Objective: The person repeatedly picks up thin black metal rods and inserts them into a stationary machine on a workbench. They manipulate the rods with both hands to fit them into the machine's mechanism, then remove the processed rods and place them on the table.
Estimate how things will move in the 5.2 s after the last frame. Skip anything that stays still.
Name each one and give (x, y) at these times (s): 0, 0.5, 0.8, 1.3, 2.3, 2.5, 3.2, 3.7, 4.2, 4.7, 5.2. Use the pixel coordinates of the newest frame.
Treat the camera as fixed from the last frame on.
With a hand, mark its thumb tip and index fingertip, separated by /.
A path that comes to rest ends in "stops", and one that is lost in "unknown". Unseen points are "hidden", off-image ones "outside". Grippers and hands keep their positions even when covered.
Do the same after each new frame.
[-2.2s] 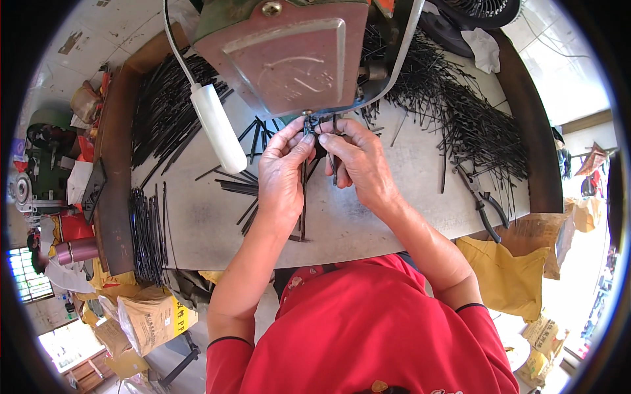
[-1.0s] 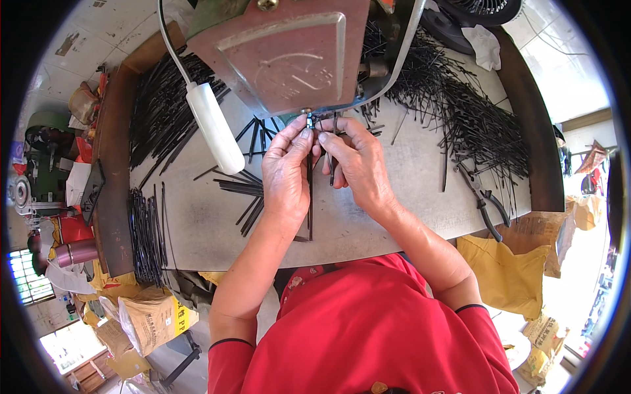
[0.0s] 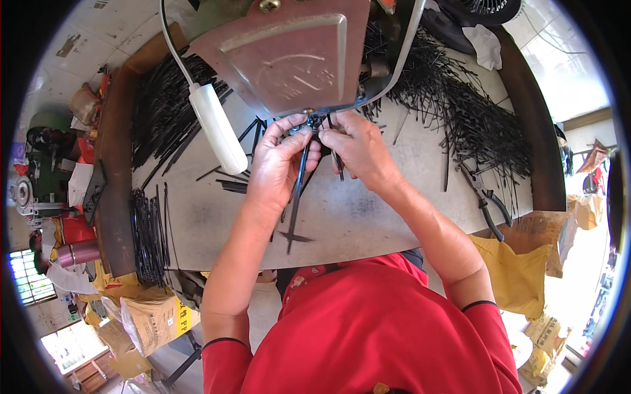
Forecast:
long black folding metal rib: (299, 189) (324, 196) (314, 181) (302, 122) (301, 122) (298, 119) (277, 166) (282, 189) (301, 184) stops
short black rod with wire link: (336, 153) (323, 139) (324, 137) (347, 116) (345, 117) (350, 112) hidden hidden hidden hidden hidden
thin black rod with tip: hidden hidden hidden hidden hidden hidden hidden (440, 173) (405, 183) (358, 195) (358, 195)
left hand: (305, 132)/(305, 123) (317, 168)/(314, 159) (320, 176)/(315, 160) (273, 128)/(264, 128) (281, 130)/(277, 129) (277, 124)/(272, 120) (239, 127)/(248, 120) (264, 134)/(272, 128) (296, 134)/(296, 127) (309, 127)/(307, 121) (309, 127)/(309, 121)
right hand: (327, 131)/(327, 136) (317, 147)/(317, 138) (320, 144)/(319, 139) (367, 112)/(353, 116) (368, 109)/(355, 115) (366, 100)/(354, 110) (423, 126)/(421, 122) (432, 121)/(430, 114) (355, 148)/(357, 139) (329, 128)/(327, 136) (327, 126)/(322, 134)

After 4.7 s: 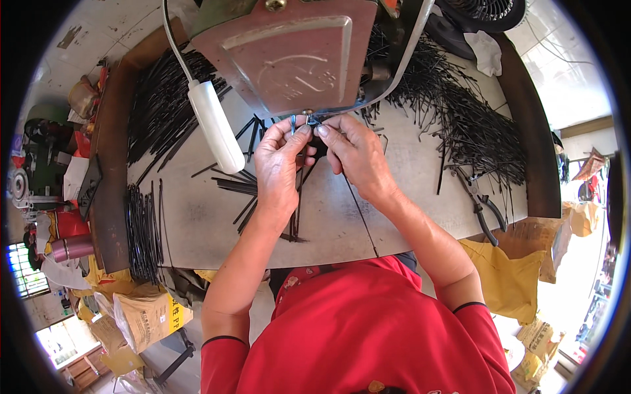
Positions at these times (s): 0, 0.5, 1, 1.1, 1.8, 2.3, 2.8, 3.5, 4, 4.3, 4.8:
long black folding metal rib: (300, 185) (300, 185) (311, 195) (315, 198) (299, 184) (301, 185) (302, 186) (300, 185) (299, 185) (304, 186) (305, 185)
left hand: (306, 128)/(305, 122) (306, 127)/(306, 122) (311, 141)/(306, 140) (313, 146)/(308, 144) (302, 127)/(302, 124) stops

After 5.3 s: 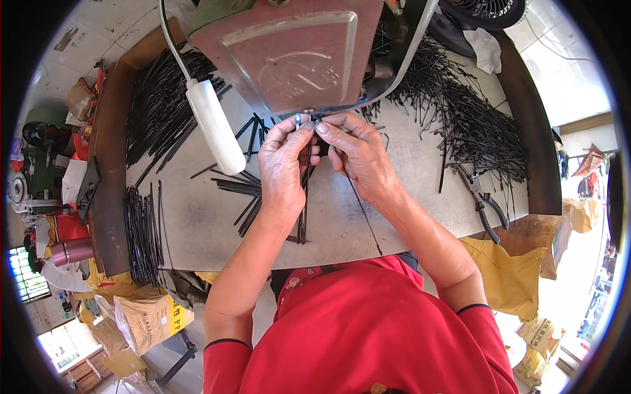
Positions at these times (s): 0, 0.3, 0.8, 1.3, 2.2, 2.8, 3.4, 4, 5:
long black folding metal rib: (306, 185) (302, 184) (326, 198) (330, 192) (327, 186) (322, 188) (188, 223) (168, 221) (168, 221)
thin hooked wire: hidden hidden (387, 137) (387, 137) (387, 137) (387, 137) (385, 160) (387, 174) (333, 134)
short black metal rod: hidden hidden hidden hidden hidden hidden hidden (296, 184) (296, 150)
left hand: (308, 125)/(306, 120) (309, 123)/(308, 121) (319, 146)/(311, 149) (320, 139)/(311, 142) (316, 130)/(303, 137) (315, 129)/(299, 134) (186, 199)/(174, 185) (307, 191)/(305, 186) (295, 134)/(296, 119)
right hand: (325, 127)/(319, 130) (323, 125)/(319, 129) (333, 137)/(326, 142) (333, 136)/(326, 142) (326, 129)/(319, 137) (327, 128)/(319, 140) (398, 167)/(386, 157) (403, 179)/(406, 176) (342, 146)/(335, 137)

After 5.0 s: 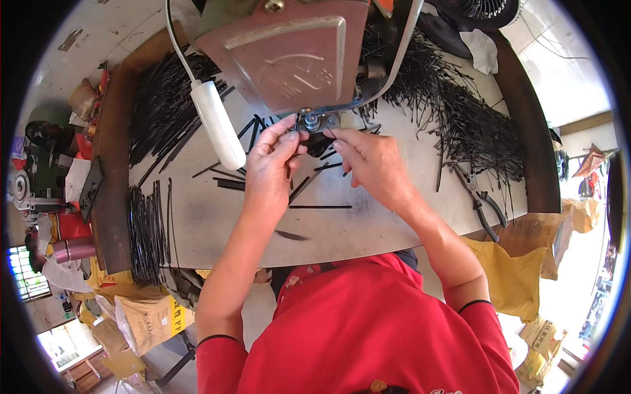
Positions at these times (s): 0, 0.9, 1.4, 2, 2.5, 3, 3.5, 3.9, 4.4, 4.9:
thin hooked wire: (330, 133) (320, 126) (318, 129) (333, 142) (346, 153) (405, 159) hidden hidden hidden hidden
short black metal rod: (295, 150) (293, 155) (293, 160) (309, 133) (324, 166) (387, 181) (376, 177) (333, 152) stops
long black folding metal rib: hidden hidden hidden hidden (178, 138) (192, 137) (191, 119) (290, 185) (297, 181) (298, 180)
left hand: (294, 134)/(295, 119) (300, 130)/(303, 120) (301, 132)/(304, 122) (307, 132)/(309, 127) (330, 166)/(327, 164) (207, 121)/(205, 117) (213, 109)/(211, 103) (293, 131)/(294, 124) (303, 130)/(301, 120) (304, 129)/(303, 120)
right hand: (340, 145)/(333, 137) (337, 145)/(331, 127) (334, 144)/(332, 133) (335, 141)/(331, 131) (363, 154)/(358, 143) (416, 156)/(415, 156) (371, 182)/(369, 171) (326, 127)/(323, 136) stops

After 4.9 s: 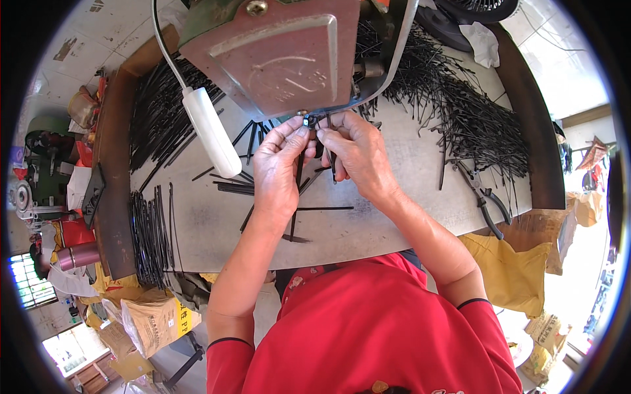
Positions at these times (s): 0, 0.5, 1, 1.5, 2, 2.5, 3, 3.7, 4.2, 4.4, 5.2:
short black metal rod: (332, 155) (328, 154) (327, 154) (327, 154) (328, 155) (332, 154) (331, 155) (331, 156) (332, 154) (337, 149) (316, 152)
long black folding metal rib: (298, 183) (305, 184) (306, 184) (305, 183) (307, 182) (291, 186) (289, 186) (299, 184) (296, 184) (290, 189) (322, 202)
left hand: (304, 130)/(302, 121) (305, 133)/(302, 121) (306, 133)/(302, 121) (305, 133)/(303, 121) (305, 132)/(304, 120) (301, 128)/(301, 121) (299, 130)/(301, 124) (301, 131)/(302, 123) (301, 132)/(302, 123) (302, 129)/(301, 125) (318, 180)/(314, 165)
right hand: (325, 132)/(325, 138) (323, 136)/(322, 137) (321, 135)/(321, 135) (321, 135)/(320, 137) (321, 135)/(319, 132) (323, 131)/(325, 135) (323, 132)/(324, 134) (322, 135)/(322, 138) (324, 133)/(322, 136) (323, 130)/(323, 132) (317, 147)/(315, 134)

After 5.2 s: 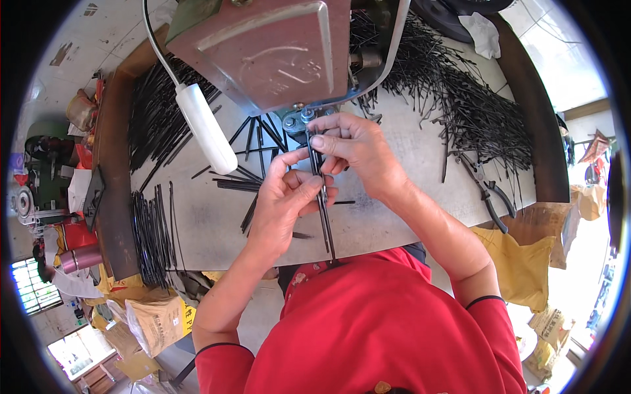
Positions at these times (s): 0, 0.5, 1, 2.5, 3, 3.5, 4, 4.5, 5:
short black metal rod: (314, 146) (328, 137) (338, 144) (343, 107) (345, 107) (352, 108) hidden hidden hidden
long black folding metal rib: (321, 197) (322, 196) (321, 196) (299, 116) (299, 112) (288, 116) (262, 183) (296, 180) (298, 180)
thin black rod with tip: hidden hidden hidden hidden hidden hidden (440, 128) (361, 192) (349, 189)
left hand: (317, 174)/(313, 159) (320, 183)/(319, 163) (323, 182)/(325, 167) (265, 127)/(259, 125) (273, 124)/(270, 125) (265, 121)/(252, 117) (231, 124)/(242, 119) (296, 127)/(294, 125) (304, 121)/(302, 116)
right hand: (316, 141)/(313, 128) (331, 141)/(329, 129) (343, 142)/(345, 134) (360, 106)/(350, 106) (366, 105)/(354, 104) (365, 87)/(354, 89) (447, 137)/(446, 122) (331, 141)/(334, 137) (319, 122)/(318, 127)

